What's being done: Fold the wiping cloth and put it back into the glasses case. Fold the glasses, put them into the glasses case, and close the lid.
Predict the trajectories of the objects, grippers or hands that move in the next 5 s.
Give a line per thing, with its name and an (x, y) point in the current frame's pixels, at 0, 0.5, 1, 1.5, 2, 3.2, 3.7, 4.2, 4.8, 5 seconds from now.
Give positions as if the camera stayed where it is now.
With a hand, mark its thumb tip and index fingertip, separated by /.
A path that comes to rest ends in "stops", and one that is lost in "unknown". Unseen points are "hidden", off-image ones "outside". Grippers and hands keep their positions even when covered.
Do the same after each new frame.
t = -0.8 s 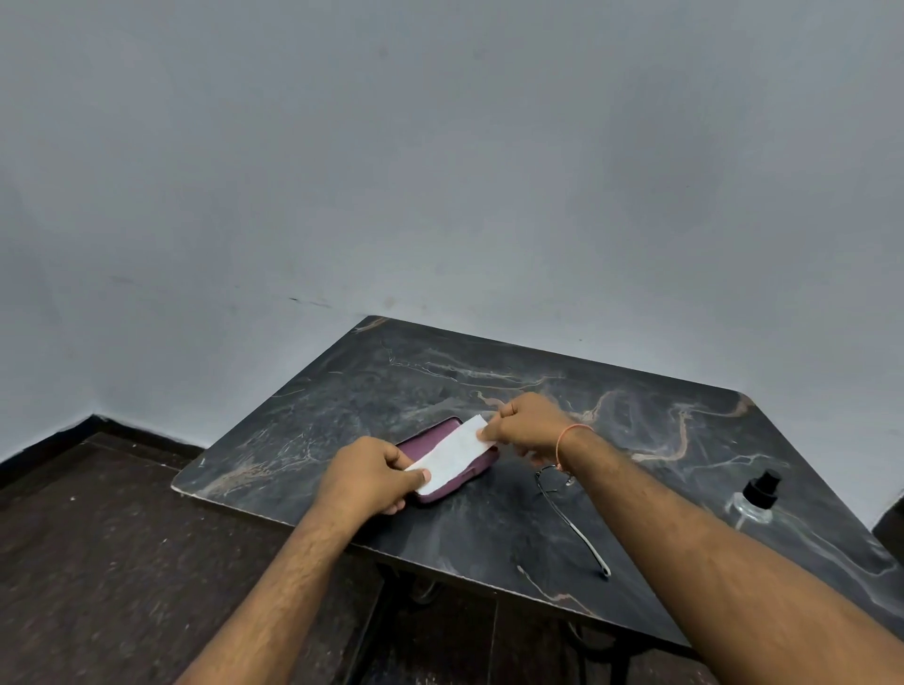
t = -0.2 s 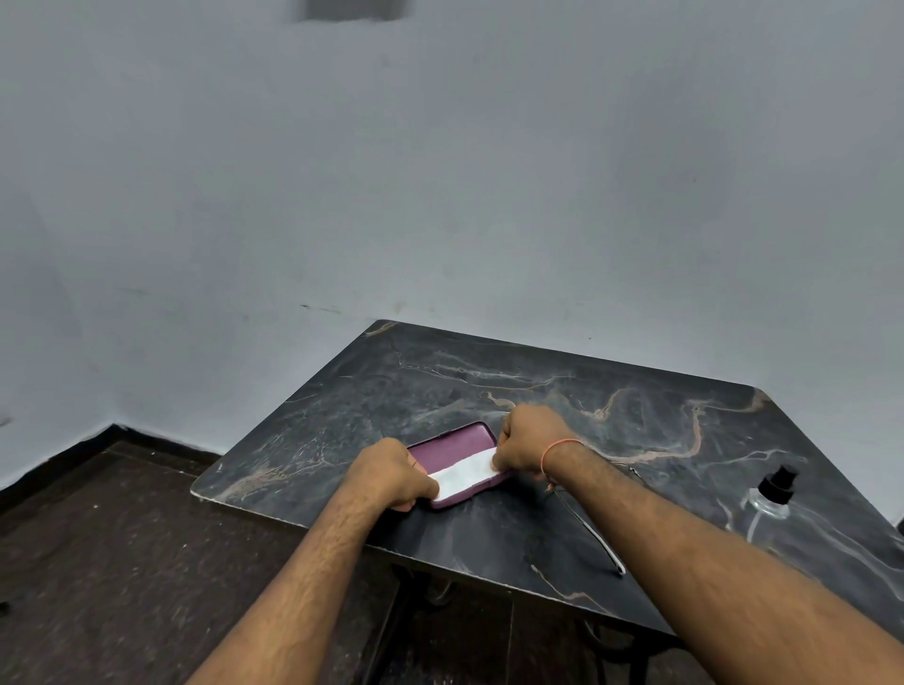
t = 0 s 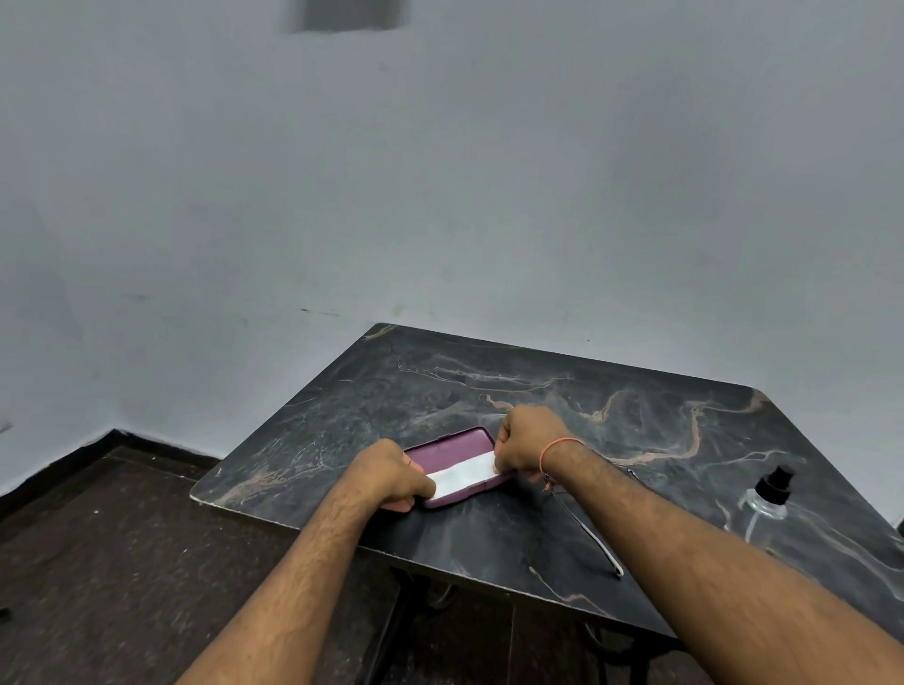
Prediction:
white wiping cloth: (462, 476) (464, 477) (474, 487) (474, 487) (474, 487) (474, 487) (474, 487) (498, 480) (474, 483) (489, 489)
purple glasses case: (455, 468) (456, 465) (458, 465) (451, 465) (451, 465) (451, 465) (451, 465) (476, 462) (466, 472) (484, 474)
thin metal-framed glasses: (576, 506) (576, 506) (576, 506) (576, 506) (600, 484) (595, 487) (597, 490) (589, 463) (484, 453) (492, 468)
left hand: (426, 498)/(420, 488) (425, 479)/(420, 477) (430, 455)/(408, 467) (570, 499)/(576, 464) (574, 498)/(565, 487) (588, 493)/(575, 487) (591, 518)/(579, 515) (515, 471)/(502, 437) (452, 499)/(417, 433) (462, 507)/(439, 431)
right hand: (503, 467)/(503, 462) (514, 459)/(511, 462) (549, 441)/(539, 446) (659, 500)/(644, 476) (678, 525)/(652, 506) (595, 509)/(604, 516) (581, 476)/(590, 504) (588, 449)/(594, 465) (491, 452)/(490, 446) (492, 464)/(492, 459)

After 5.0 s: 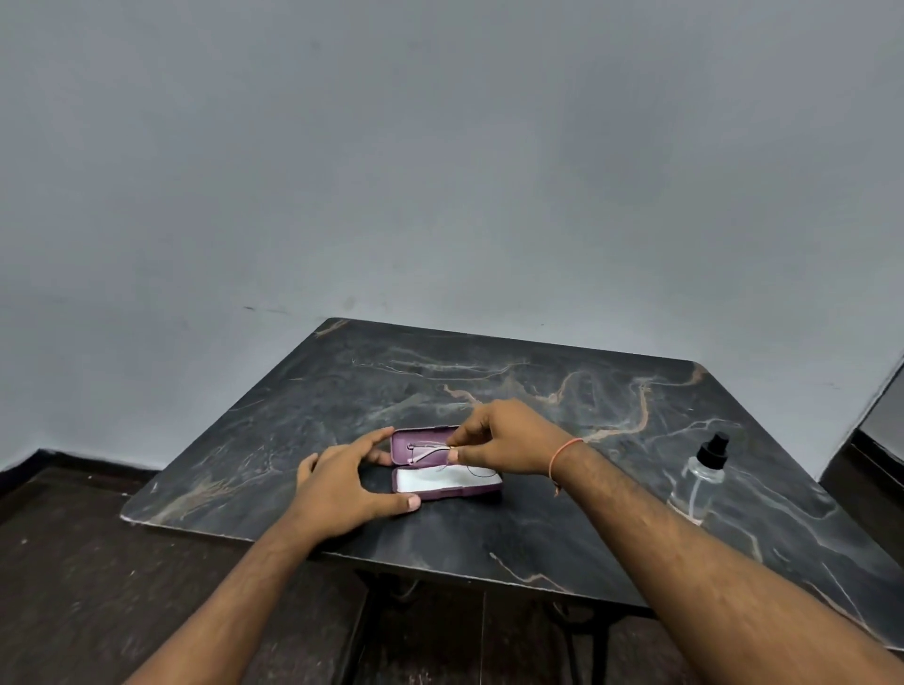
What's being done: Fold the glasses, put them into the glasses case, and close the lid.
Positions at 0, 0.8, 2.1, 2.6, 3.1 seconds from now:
white wiping cloth: (446, 479) (536, 497) (536, 497) hidden hidden
purple glasses case: (444, 465) (531, 477) (538, 484) (537, 493) (538, 497)
thin metal-framed glasses: (449, 458) (531, 492) (545, 492) hidden hidden
left hand: (420, 499)/(394, 424) (514, 515)/(495, 431) (513, 517)/(493, 432) (513, 521)/(501, 448) (514, 501)/(510, 467)
right hand: (448, 454)/(449, 449) (542, 488)/(537, 481) (575, 458)/(562, 443) (569, 510)/(564, 489) (570, 517)/(570, 471)

